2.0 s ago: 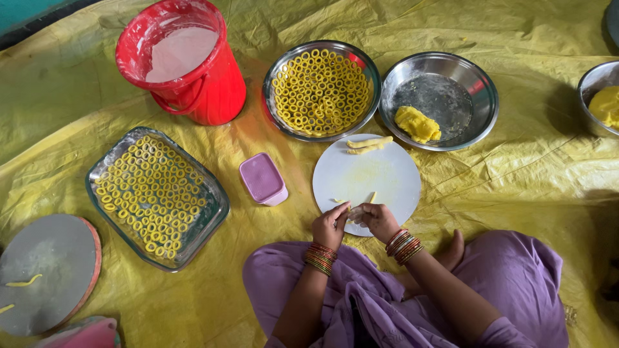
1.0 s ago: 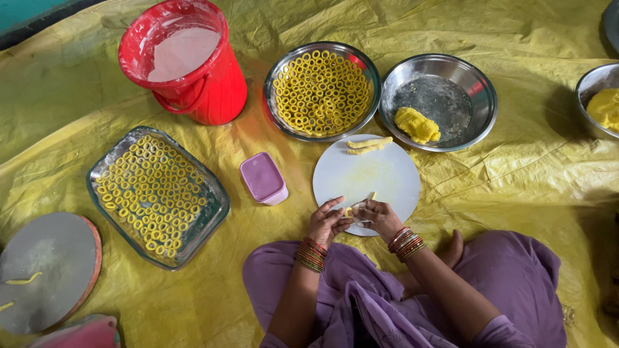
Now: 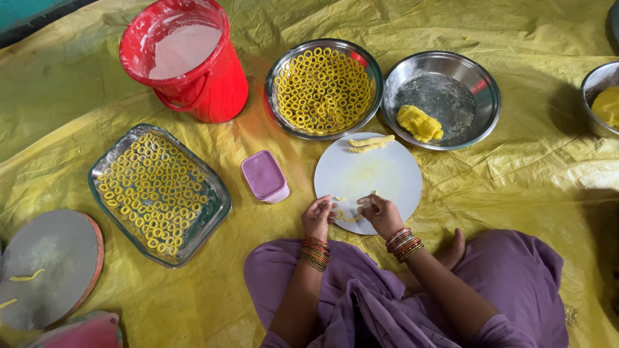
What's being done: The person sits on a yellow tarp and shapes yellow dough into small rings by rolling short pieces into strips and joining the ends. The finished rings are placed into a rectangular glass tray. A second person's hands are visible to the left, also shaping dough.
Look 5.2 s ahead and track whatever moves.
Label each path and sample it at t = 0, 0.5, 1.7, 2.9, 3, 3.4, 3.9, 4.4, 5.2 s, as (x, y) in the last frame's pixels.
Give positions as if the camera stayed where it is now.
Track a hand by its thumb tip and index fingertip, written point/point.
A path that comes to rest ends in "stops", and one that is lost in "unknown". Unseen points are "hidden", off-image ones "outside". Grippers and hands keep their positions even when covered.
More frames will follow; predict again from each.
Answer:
small yellow dough piece: (341, 216) hidden (343, 211) (344, 209) (345, 208) (344, 211) (344, 209) (339, 200) (332, 171)
left hand: (329, 203)/(330, 197) (323, 206)/(323, 202) (340, 209)/(340, 204) (340, 205)/(341, 202) (344, 208)/(343, 204) (344, 209)/(342, 202) (339, 206)/(339, 202) (328, 204)/(328, 201) (344, 217)/(342, 210)
right hand: (359, 211)/(360, 204) (339, 217)/(338, 210) (351, 211)/(350, 206) (351, 210)/(350, 205) (351, 210)/(349, 206) (350, 210)/(347, 206) (354, 209)/(351, 204) (344, 200)/(342, 193) (343, 173)/(335, 165)

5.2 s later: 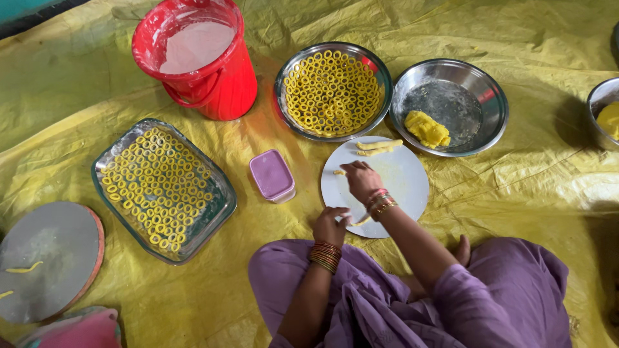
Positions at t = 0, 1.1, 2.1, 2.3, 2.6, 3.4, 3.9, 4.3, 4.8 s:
yellow dough strip: (364, 220) (384, 226) (389, 225) (393, 228) (383, 231) (386, 228) (387, 229) (383, 227) (389, 225)
left hand: (349, 219)/(348, 212) (345, 209)/(345, 203) (360, 219)/(368, 211) (360, 221)/(369, 211) (359, 224)/(367, 209) (363, 221)/(364, 207) (363, 224)/(366, 214) (360, 221)/(361, 213) (358, 218)/(355, 202)
right hand: (349, 174)/(342, 166) (366, 217)/(363, 214) (375, 218)/(367, 214) (371, 220)/(368, 211) (370, 221)/(370, 213) (371, 221)/(368, 210) (371, 222)/(368, 213) (374, 218)/(370, 211) (369, 214)/(363, 205)

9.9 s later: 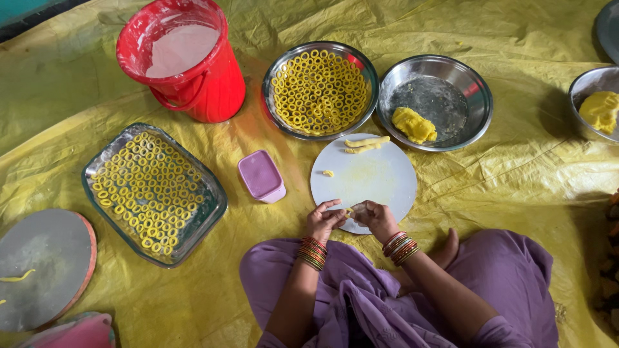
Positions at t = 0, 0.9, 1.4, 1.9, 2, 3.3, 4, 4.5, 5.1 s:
left hand: (343, 211)/(340, 201) (339, 208)/(338, 199) (346, 216)/(340, 201) (343, 210)/(340, 200) (344, 213)/(341, 200) (346, 214)/(343, 200) (342, 210)/(342, 201) (330, 205)/(331, 201) (330, 208)/(332, 203)
right hand: (355, 215)/(354, 212) (355, 214)/(353, 211) (356, 217)/(354, 212) (357, 214)/(355, 211) (356, 215)/(355, 211) (358, 213)/(357, 210) (359, 210)/(356, 211) (368, 207)/(364, 199) (354, 203)/(354, 202)

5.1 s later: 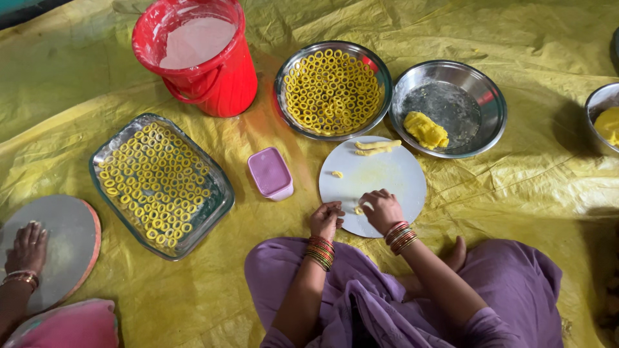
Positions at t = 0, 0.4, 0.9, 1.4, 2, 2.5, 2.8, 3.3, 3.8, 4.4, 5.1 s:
yellow dough strip: (358, 210) (358, 210) (359, 205) (367, 205) hidden hidden hidden (382, 201) (385, 202) (382, 203) hidden
left hand: (337, 209)/(340, 204) (347, 213)/(342, 205) (344, 213)/(342, 208) (342, 211)/(343, 207) (326, 204)/(324, 197) (333, 204)/(330, 198) (340, 208)/(321, 193) (341, 211)/(322, 196) (339, 210)/(323, 196) (340, 211)/(323, 197) (341, 213)/(336, 195)
right hand: (362, 205)/(362, 204) (377, 216)/(380, 204) (364, 208)/(362, 194) (371, 202)/(370, 199) (346, 170)/(341, 166) (363, 182)/(357, 178) (387, 203)/(381, 196) (386, 201)/(393, 186) (397, 216)/(395, 207) (391, 205)/(386, 201) (365, 224)/(377, 193)

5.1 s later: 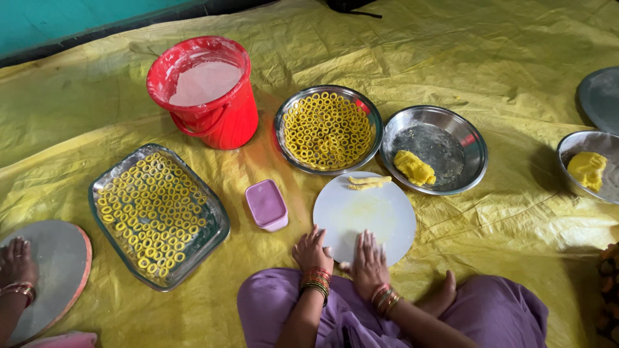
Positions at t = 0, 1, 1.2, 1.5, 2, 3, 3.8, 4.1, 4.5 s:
yellow dough strip: hidden hidden hidden hidden hidden (379, 234) (359, 240) (367, 210) (368, 211)
left hand: (328, 249)/(323, 230) (327, 248)/(323, 230) (320, 247)/(314, 222) (312, 242)/(308, 221) (307, 227)/(301, 219) (311, 229)/(308, 223) stops
right hand: (352, 261)/(363, 230) (347, 235)/(371, 213) (339, 247)/(361, 222) (352, 223)/(378, 200) (362, 206)/(388, 186) (337, 223)/(365, 203) (327, 257)/(347, 225) (350, 220)/(378, 198) (355, 222)/(384, 201)

